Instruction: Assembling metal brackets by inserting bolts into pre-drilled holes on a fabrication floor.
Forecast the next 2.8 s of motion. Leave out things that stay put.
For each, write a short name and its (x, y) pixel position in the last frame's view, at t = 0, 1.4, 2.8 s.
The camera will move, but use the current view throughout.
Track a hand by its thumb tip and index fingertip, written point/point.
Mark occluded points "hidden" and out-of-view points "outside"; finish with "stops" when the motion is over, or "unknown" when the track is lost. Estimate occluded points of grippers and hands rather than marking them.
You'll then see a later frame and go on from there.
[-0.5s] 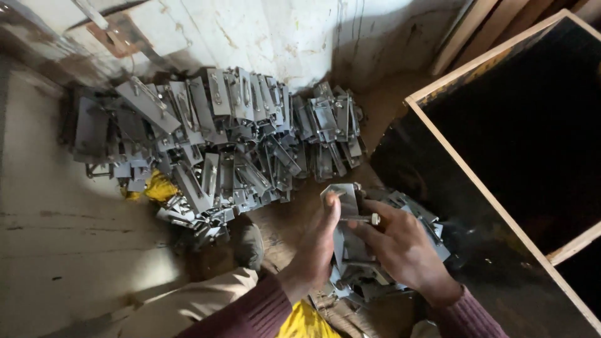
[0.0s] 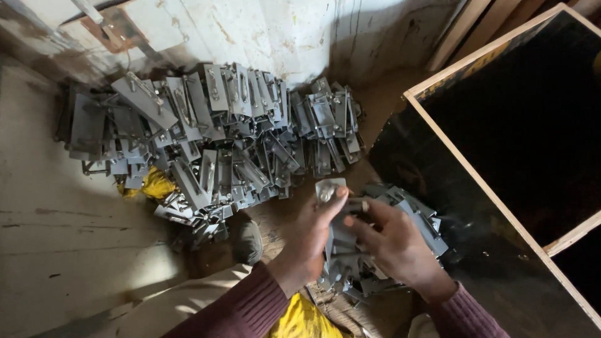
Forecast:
left hand: (344, 192)/(356, 199) (357, 189)/(349, 196) (360, 187)/(356, 195)
right hand: (351, 225)/(344, 213) (352, 206)/(352, 210) (377, 193)/(365, 215)

